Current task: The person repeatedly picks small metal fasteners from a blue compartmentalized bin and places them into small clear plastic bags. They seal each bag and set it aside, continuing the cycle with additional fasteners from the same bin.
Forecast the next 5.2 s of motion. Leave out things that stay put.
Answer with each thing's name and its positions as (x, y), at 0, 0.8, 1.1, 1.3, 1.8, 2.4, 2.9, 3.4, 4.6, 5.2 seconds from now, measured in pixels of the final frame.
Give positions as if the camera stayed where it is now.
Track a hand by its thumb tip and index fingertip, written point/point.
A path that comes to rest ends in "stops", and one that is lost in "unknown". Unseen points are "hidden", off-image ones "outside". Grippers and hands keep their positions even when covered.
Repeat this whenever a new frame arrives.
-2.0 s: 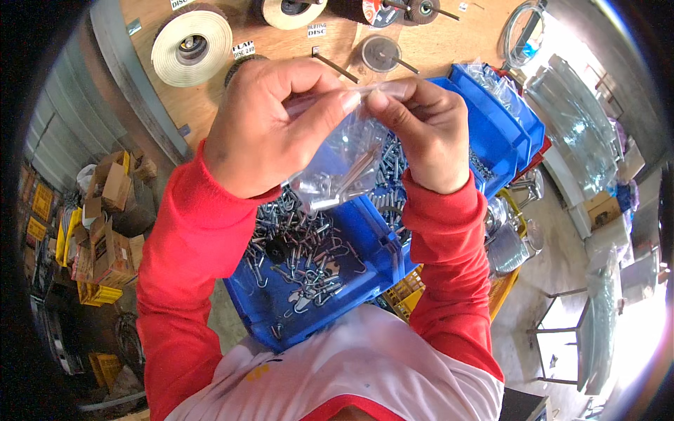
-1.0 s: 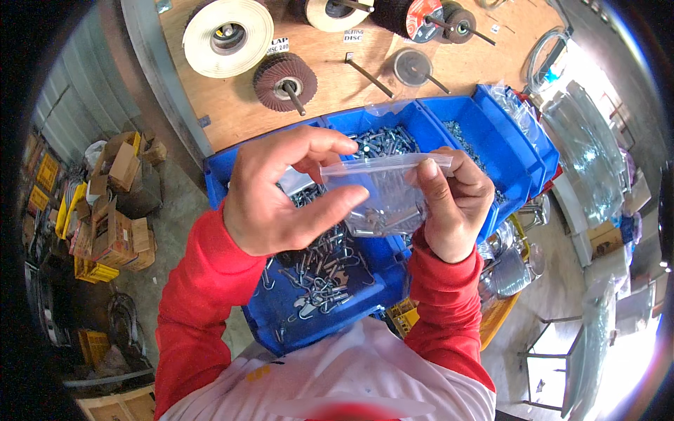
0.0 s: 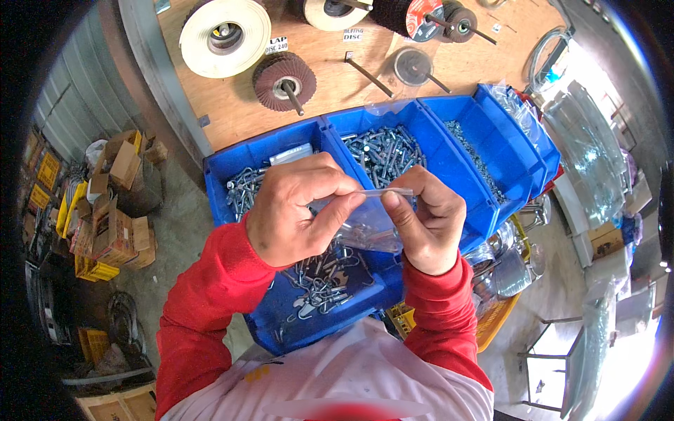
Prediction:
small clear zip bag: (369, 221) (363, 214) (369, 221) (387, 236) (399, 244) (387, 243) (386, 239) (387, 240) hidden hidden
small clear zip bag: hidden hidden hidden hidden hidden hidden hidden hidden (321, 203) (323, 258)
left hand: (361, 198)/(354, 192) (335, 186)/(334, 188) (340, 196)/(333, 199) (357, 217)/(350, 215) (394, 233)/(393, 221) (376, 227)/(374, 226) (366, 222)/(361, 221) (358, 217)/(350, 220) (318, 184)/(300, 199) (300, 272)/(304, 274)
right hand: (382, 197)/(386, 199) (398, 198)/(402, 200) (407, 207)/(411, 213) (419, 220)/(420, 222) (417, 232)/(423, 231) (402, 231)/(408, 229) (408, 230)/(414, 229) (413, 227)/(419, 227) (407, 229)/(423, 202) (348, 238)/(349, 233)

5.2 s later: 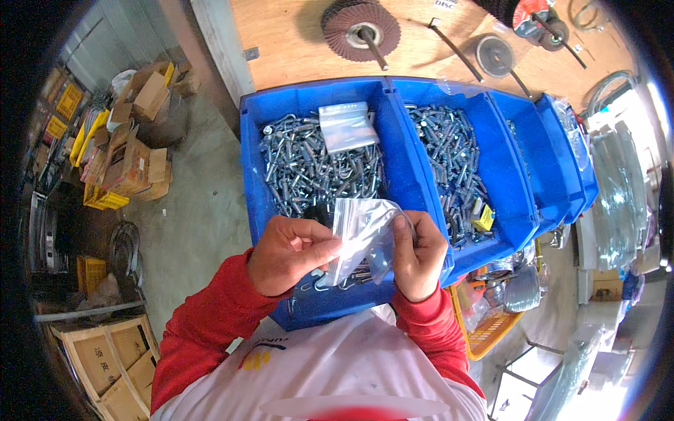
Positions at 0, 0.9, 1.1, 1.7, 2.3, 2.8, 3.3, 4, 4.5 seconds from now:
small clear zip bag: (364, 237) (363, 249) (376, 245) (375, 244) (364, 236) (303, 221) (324, 224) (330, 221) (360, 249)
bunch of metal hook bolts: hidden hidden hidden hidden hidden hidden (365, 249) (371, 261) (378, 257)
left hand: (337, 247)/(340, 250) (353, 274)/(357, 252) outside (365, 292)/(366, 286) (320, 231)/(343, 214) (274, 229)/(282, 214) (297, 229)/(300, 214) (302, 232)/(304, 215) (347, 269)/(346, 248)
right hand: (395, 220)/(397, 214) (389, 255)/(390, 258) (402, 250)/(401, 258) (387, 256)/(388, 262) (353, 265)/(355, 267) (370, 226)/(369, 222) (365, 274)/(360, 265) (379, 268)/(376, 261) (374, 266)/(374, 260)

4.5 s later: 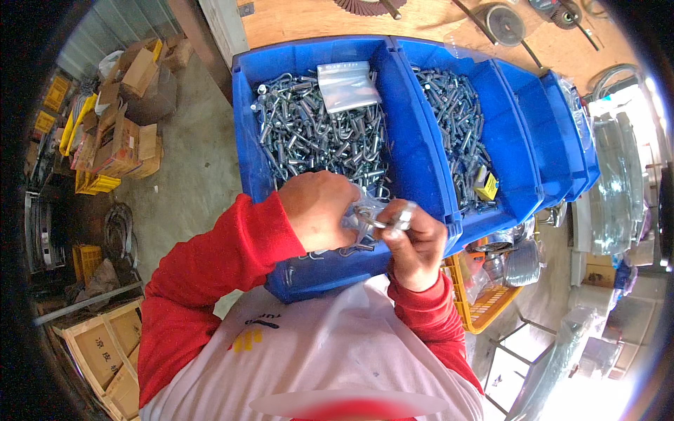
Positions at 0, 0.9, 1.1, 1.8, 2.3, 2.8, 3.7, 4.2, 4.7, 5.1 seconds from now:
small clear zip bag: (362, 214) (356, 217) (348, 228) (369, 228) (373, 221) (384, 206) (395, 186) (387, 191) (376, 190) (369, 185)
bunch of metal anchor bolts: hidden hidden hidden hidden hidden hidden (500, 170) (391, 193) hidden hidden
left hand: (349, 235)/(347, 213) (344, 234)/(346, 211) (337, 247)/(333, 227) (355, 238)/(363, 217) (355, 242)/(360, 220) (365, 219)/(381, 201) (385, 200)/(393, 177) (390, 204)/(396, 184) (367, 211)/(374, 175) (355, 206)/(359, 174)
right hand: (382, 230)/(380, 225) (367, 231)/(372, 218) (363, 250)/(369, 237) (387, 247)/(395, 241) (384, 239)/(390, 233) (446, 165)/(439, 158) (474, 172)/(478, 160) (394, 208)/(386, 190) (543, 155)/(540, 157) (492, 159)/(493, 151)

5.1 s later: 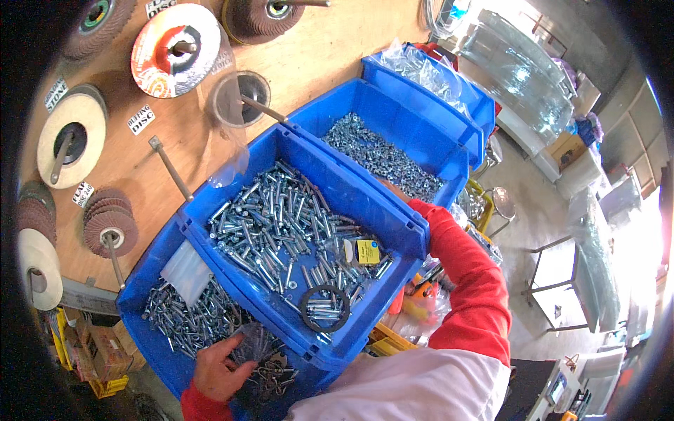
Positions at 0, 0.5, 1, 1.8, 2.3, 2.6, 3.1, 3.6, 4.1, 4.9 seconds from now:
small clear zip bag: (253, 343) (249, 344) (257, 343) (257, 341) (258, 342) (257, 346) (257, 354) (207, 403) (213, 420) (222, 419)
handful of small metal nuts: hidden hidden (435, 195) (292, 342) (234, 357) hidden hidden hidden hidden hidden
left hand: (251, 367)/(240, 339) (249, 368)/(237, 339) (252, 369)/(241, 340) (252, 357)/(249, 333) (253, 360)/(251, 342) (251, 361)/(249, 343) (258, 374)/(251, 371) (183, 407)/(162, 397) (200, 416)/(178, 401) (214, 418)/(210, 420)
right hand: (373, 196)/(370, 185) (392, 201)/(398, 201) (450, 185)/(430, 179) (301, 305)/(282, 334) (265, 340)/(245, 346) (241, 344)/(231, 337) (260, 330)/(271, 329) (224, 376)/(214, 356) (205, 397)/(207, 394) (226, 405)/(230, 400)

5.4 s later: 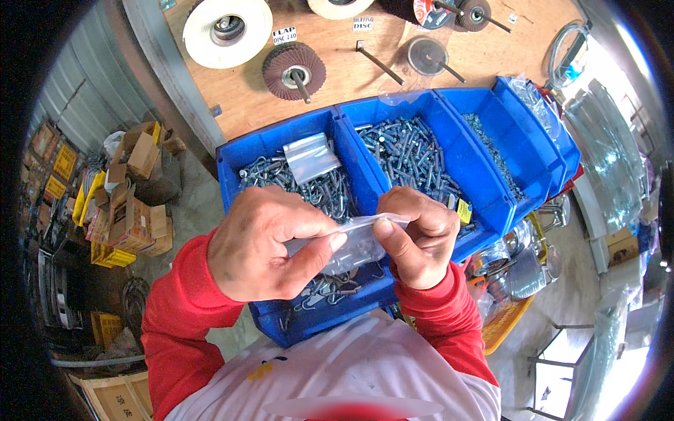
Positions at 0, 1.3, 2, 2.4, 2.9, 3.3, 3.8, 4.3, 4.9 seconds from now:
small clear zip bag: (353, 244) (571, 89) hidden hidden hidden hidden hidden hidden hidden
small clear zip bag: hidden hidden (313, 157) (334, 211) (348, 258) (305, 259) (334, 298) (337, 244) (331, 254)
left hand: (329, 239)/(331, 240) (322, 192)/(309, 212) (308, 182)/(302, 176) (326, 194)/(312, 201) (311, 269)/(324, 271) (313, 265)/(311, 270) (336, 284)/(329, 291) (341, 289)/(327, 290) (314, 284)/(304, 284)
right hand: (374, 224)/(378, 226) (575, 99)/(576, 93) (360, 398)/(339, 396) (335, 268)/(354, 212) (369, 239)/(368, 247) (343, 270)/(358, 259) (335, 297)/(340, 298) (346, 271)/(347, 275) (327, 280)/(333, 284)

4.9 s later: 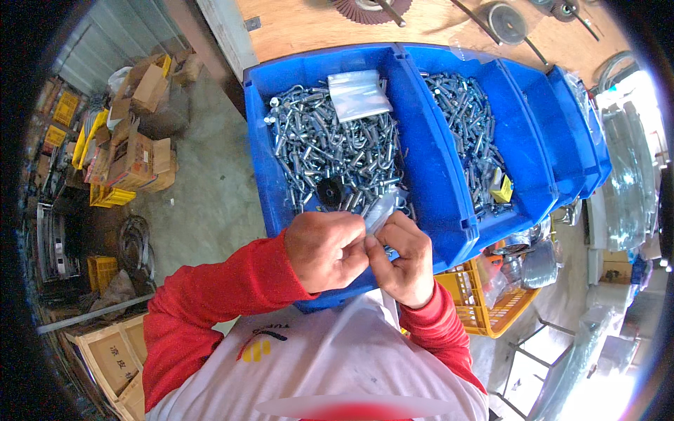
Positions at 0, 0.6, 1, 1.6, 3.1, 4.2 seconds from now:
small clear zip bag: (381, 213) (395, 164) (383, 155) (378, 176) (383, 219) (399, 215)
left hand: (357, 246)/(345, 246) (369, 160)/(389, 138) (351, 160)/(370, 141) (359, 190)/(367, 166) (369, 231)/(378, 201) (389, 215)/(400, 197)
right hand: (372, 243)/(379, 248) (391, 206)/(392, 210) (373, 242)/(374, 228) (422, 221)/(428, 208) (414, 225)/(413, 218) (449, 171)/(456, 173)

